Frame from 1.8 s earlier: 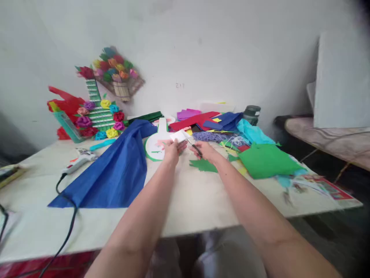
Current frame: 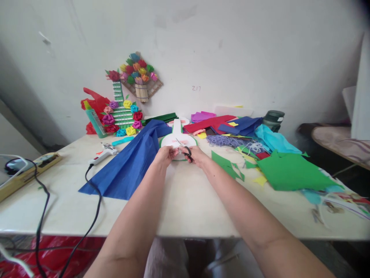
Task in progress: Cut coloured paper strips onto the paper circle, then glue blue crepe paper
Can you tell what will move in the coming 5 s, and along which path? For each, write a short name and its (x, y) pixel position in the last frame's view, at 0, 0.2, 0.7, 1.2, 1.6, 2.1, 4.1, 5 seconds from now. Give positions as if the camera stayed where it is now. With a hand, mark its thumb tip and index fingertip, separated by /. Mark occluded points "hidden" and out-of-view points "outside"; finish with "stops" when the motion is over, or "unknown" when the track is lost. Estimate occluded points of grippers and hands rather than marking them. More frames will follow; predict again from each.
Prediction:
right hand: (180, 146)/(183, 153) (178, 148)/(182, 154) (180, 146)/(183, 154) (183, 144)/(182, 153) (182, 145)/(182, 154) (180, 146)/(180, 155) (177, 148)/(182, 144) (178, 148)/(183, 144)

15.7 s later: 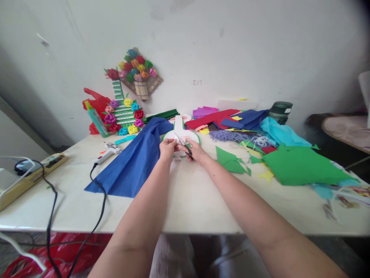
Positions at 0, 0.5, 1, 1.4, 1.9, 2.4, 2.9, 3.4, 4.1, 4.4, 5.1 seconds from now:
black-handled scissors: (186, 148) (186, 148) (184, 148) (184, 148) (191, 143) (193, 142) (202, 138) (207, 147) (211, 148) stops
left hand: (178, 139)/(174, 141) (180, 141)/(177, 142) (178, 143)/(175, 143) (174, 142)/(172, 143) (172, 143)/(171, 144) (179, 158)/(174, 156) (181, 159)/(174, 157) (181, 162)/(176, 160) (173, 143)/(170, 141) (168, 145)/(165, 142) (168, 157)/(167, 147)
right hand: (179, 145)/(184, 139) (180, 145)/(184, 140) (177, 147)/(185, 139) (177, 147)/(184, 138) (186, 141)/(188, 143) (188, 141)/(191, 144) (195, 138)/(199, 141) (207, 150)/(211, 145) (189, 159)/(185, 159) (189, 157)/(187, 157) (180, 140)/(179, 141)

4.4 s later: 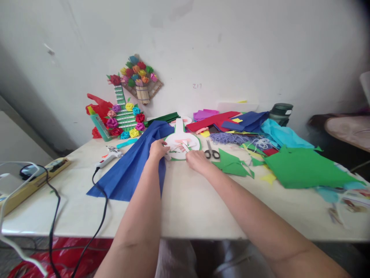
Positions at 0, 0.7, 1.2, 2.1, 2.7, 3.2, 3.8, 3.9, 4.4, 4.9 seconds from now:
black-handled scissors: (212, 151) (212, 151) (212, 151) (208, 150) (217, 146) (221, 144) (225, 138) (224, 137) (219, 138) (220, 137)
small green paper strip: hidden hidden hidden hidden hidden hidden (220, 156) (218, 156) (207, 148) (196, 138)
left hand: (169, 148)/(166, 146) (169, 161)/(168, 150) (171, 147)/(171, 138) (194, 148)/(197, 147) (208, 154)/(211, 152) (215, 151)/(214, 150) (220, 158)/(214, 156) (220, 156)/(212, 153) (210, 145)/(203, 143) (198, 138)/(196, 142)
right hand: (190, 160)/(188, 160) (181, 143)/(179, 144) (186, 138)/(185, 139) (209, 154)/(211, 149) (216, 148)/(215, 148) (220, 147)/(217, 145) (220, 142)/(220, 140) (218, 144)/(219, 140) (212, 144)/(216, 139) (213, 138)/(215, 139)

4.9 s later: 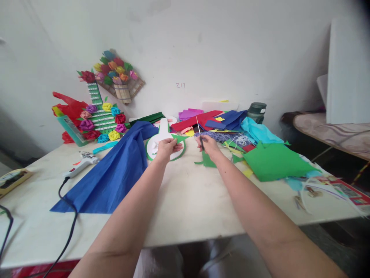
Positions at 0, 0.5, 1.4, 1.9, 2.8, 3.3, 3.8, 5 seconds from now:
black-handled scissors: (201, 137) (184, 146) (172, 147) (170, 148) (167, 148) (190, 137) (211, 139) (204, 136)
small green paper strip: (179, 139) (168, 138) (158, 140) (160, 140) (157, 143) hidden hidden hidden
angular green paper offcut: (208, 161) (208, 161) (208, 161) (208, 161) (208, 161) (208, 161) (208, 161) (190, 142)
left hand: (180, 138)/(178, 143) (169, 138)/(167, 141) (159, 141)/(159, 142) (161, 140)/(160, 142) (157, 142)/(157, 143) (156, 143)/(156, 143) (201, 154)/(191, 156) (184, 148)/(179, 145)
right hand: (195, 138)/(198, 139) (182, 143)/(182, 150) (167, 143)/(171, 150) (165, 144)/(168, 152) (160, 147)/(166, 151) (185, 135)/(188, 140) (206, 137)/(208, 141) (198, 138)/(202, 136)

